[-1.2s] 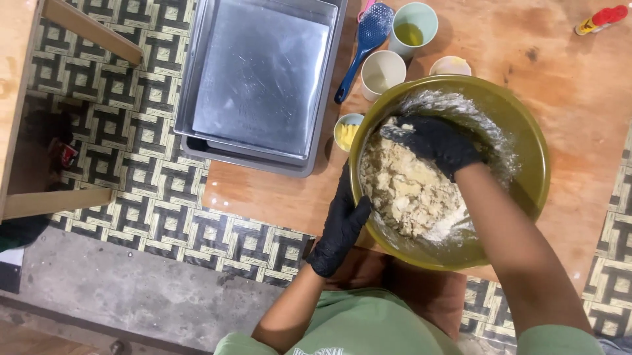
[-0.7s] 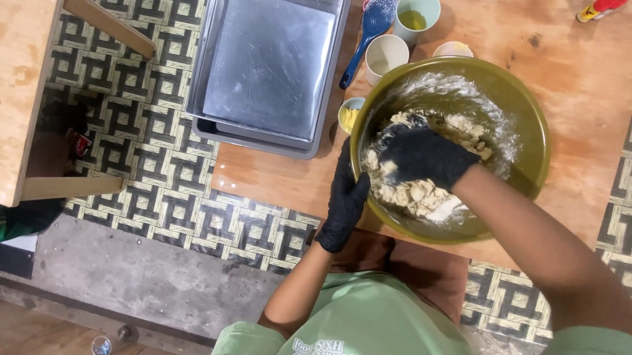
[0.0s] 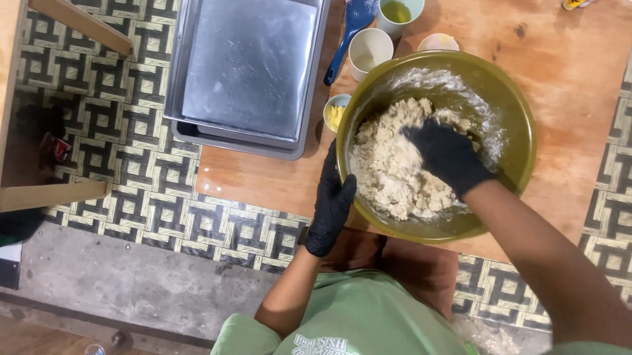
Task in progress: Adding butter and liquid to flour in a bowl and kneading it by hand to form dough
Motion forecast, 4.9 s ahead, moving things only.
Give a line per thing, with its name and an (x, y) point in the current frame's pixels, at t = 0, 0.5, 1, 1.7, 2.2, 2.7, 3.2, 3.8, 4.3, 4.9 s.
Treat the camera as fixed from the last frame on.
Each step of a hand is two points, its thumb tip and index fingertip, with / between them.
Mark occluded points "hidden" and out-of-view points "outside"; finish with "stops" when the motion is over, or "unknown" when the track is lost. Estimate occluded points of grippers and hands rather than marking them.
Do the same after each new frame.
crumbly pale dough: (405, 163) (405, 162) (414, 148) (424, 146) (411, 157) (408, 156) (414, 144) (407, 152) (418, 148) (408, 157)
right hand: (421, 166)/(403, 133) (413, 157)/(416, 118) (407, 203)/(401, 199) (377, 176)/(372, 139) (427, 151)/(433, 100) (428, 171)/(426, 110) (388, 171)/(385, 138) (400, 162)/(408, 128) (384, 146)/(374, 123) (392, 186)/(389, 139)

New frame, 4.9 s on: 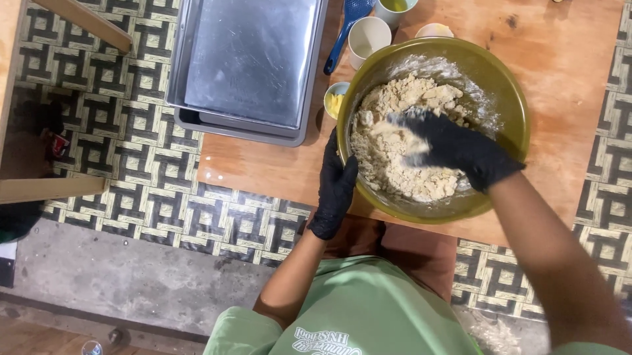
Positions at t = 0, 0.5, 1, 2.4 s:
right hand: (393, 166)/(389, 122) (422, 201)/(425, 171) (395, 191)/(408, 157) (409, 135)/(411, 87)

